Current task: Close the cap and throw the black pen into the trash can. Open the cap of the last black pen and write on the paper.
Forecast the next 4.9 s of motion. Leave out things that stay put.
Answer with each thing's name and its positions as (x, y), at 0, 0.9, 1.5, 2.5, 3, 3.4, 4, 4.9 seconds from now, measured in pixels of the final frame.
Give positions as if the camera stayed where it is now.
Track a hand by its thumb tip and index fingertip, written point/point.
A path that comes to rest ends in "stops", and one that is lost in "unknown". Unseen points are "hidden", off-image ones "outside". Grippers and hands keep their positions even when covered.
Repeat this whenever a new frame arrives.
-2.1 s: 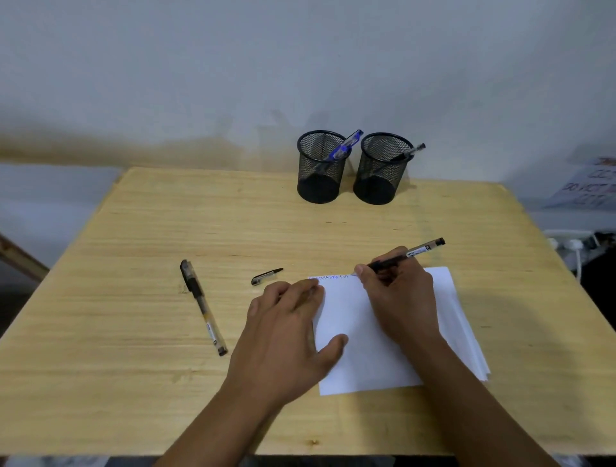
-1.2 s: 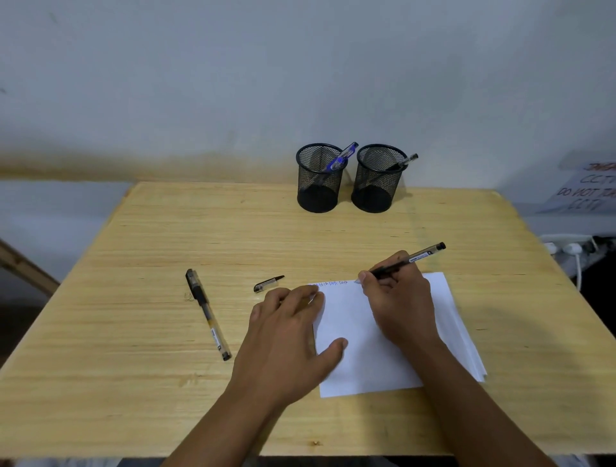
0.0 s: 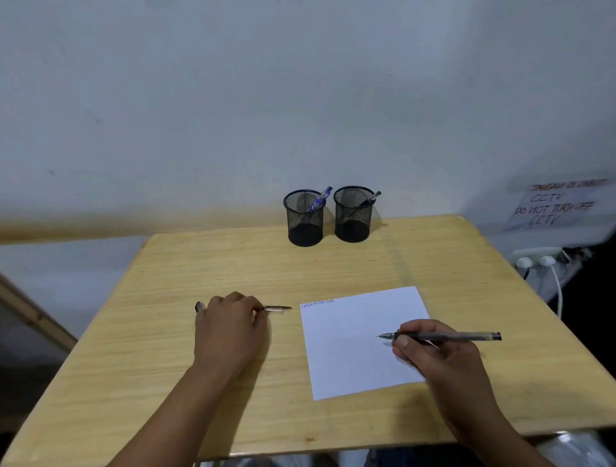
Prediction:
black pen with white label: (441, 336) (446, 333) (486, 366) outside hidden hidden hidden hidden
clear pen cap with black clip: (273, 309) (354, 328) (417, 353) hidden hidden hidden hidden hidden
black pen with clear barrel: (215, 336) (215, 336) (215, 336) (215, 336) (215, 336) (215, 336) (215, 336) (239, 334)
clear pen cap with black clip: (199, 307) (199, 307) (199, 307) (199, 307) (199, 307) (199, 307) (199, 307) (216, 321)
left hand: (259, 308)/(262, 309) (346, 329)/(350, 319) (416, 354)/(421, 349) outside outside (615, 408)/(603, 352) (306, 303)/(311, 283) (219, 322)/(229, 318)
right hand: (398, 343)/(399, 334) (410, 336)/(412, 327) (447, 364)/(444, 358) outside outside outside (354, 329)/(349, 325) (250, 343)/(235, 329)

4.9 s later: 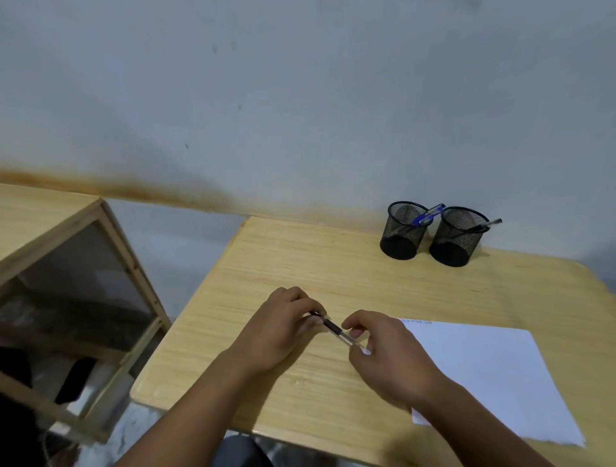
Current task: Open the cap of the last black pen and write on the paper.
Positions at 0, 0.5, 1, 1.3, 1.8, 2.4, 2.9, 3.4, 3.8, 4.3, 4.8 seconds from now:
black pen with clear barrel: (342, 334) (423, 329) (452, 345) (457, 342) (484, 369) (500, 317) (489, 315) stops
clear pen cap with black clip: (317, 315) (360, 319) (408, 323) (375, 309) (363, 307) (350, 305) stops
left hand: (323, 317)/(328, 315) (402, 320)/(406, 320) (414, 325)/(423, 324) (378, 311)/(381, 310) (378, 324)/(378, 304) (421, 361)/(403, 318) (421, 357)/(403, 319) (420, 360)/(402, 323) stops
right hand: (354, 346)/(339, 328) (410, 328)/(404, 329) (425, 331)/(435, 342) (465, 336)/(452, 333) (481, 353)/(473, 330) (465, 318)/(462, 312) (449, 314)/(455, 320) stops

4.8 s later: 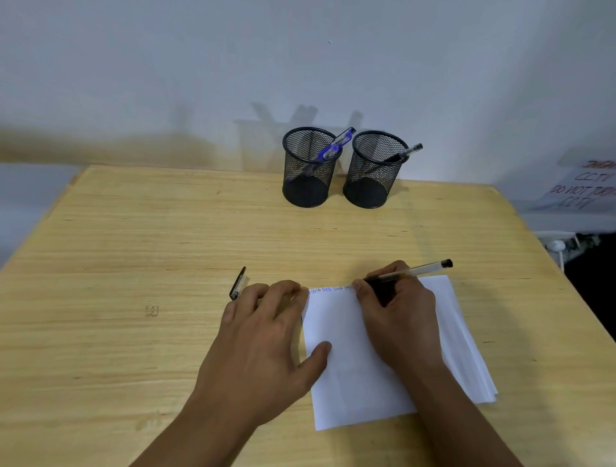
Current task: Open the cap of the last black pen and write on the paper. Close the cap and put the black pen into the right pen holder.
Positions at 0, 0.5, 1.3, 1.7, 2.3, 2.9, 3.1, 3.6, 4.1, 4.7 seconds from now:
black pen with clear barrel: (401, 274) (402, 274) (405, 272) (414, 272) (462, 284) (467, 317) (460, 303) (442, 305) (429, 320) (422, 219)
clear pen cap with black clip: (238, 283) (238, 283) (238, 283) (238, 283) (238, 283) (248, 280) (293, 287) (337, 310) (347, 325) (379, 258)
left hand: (326, 346)/(307, 298) (325, 346)/(306, 298) (326, 345)/(306, 297) (326, 346)/(308, 296) (325, 340)/(310, 282) (252, 279)/(257, 283) (295, 295)/(300, 290) (341, 323)/(346, 315) (355, 333)/(365, 332) (390, 274)/(380, 249)
right hand: (357, 278)/(366, 286) (358, 278)/(366, 283) (361, 277)/(369, 281) (366, 277)/(377, 281) (414, 280)/(412, 280) (413, 315)/(417, 311) (403, 308)/(412, 304) (385, 312)/(390, 309) (376, 330)/(379, 323) (394, 248)/(404, 240)

